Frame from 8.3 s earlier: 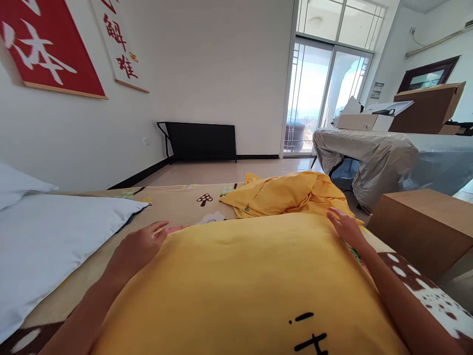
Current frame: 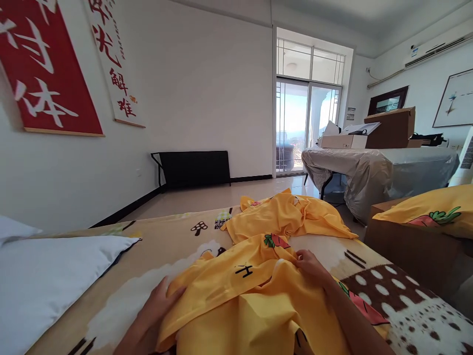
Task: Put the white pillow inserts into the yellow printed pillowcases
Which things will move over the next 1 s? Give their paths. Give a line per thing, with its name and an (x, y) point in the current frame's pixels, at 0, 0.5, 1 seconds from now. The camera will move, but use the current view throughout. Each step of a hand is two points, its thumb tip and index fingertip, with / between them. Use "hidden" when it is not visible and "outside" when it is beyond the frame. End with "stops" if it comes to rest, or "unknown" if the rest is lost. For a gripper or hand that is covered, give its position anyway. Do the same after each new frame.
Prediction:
empty yellow printed pillowcase: (255, 296) (251, 292) (258, 305)
left hand: (183, 282)/(171, 277) (175, 277)/(171, 275) unknown
right hand: (294, 262)/(295, 260) (310, 239)/(319, 246) (311, 245)/(307, 240)

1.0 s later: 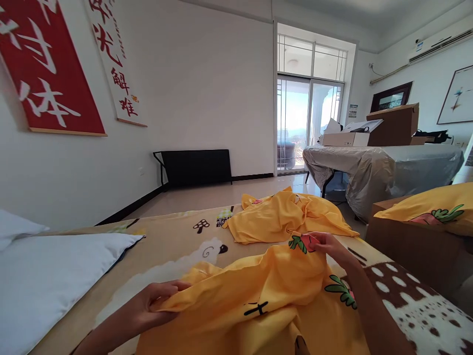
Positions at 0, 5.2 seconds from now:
empty yellow printed pillowcase: (259, 301) (268, 344)
right hand: (311, 242)/(307, 238) (378, 321)/(367, 291)

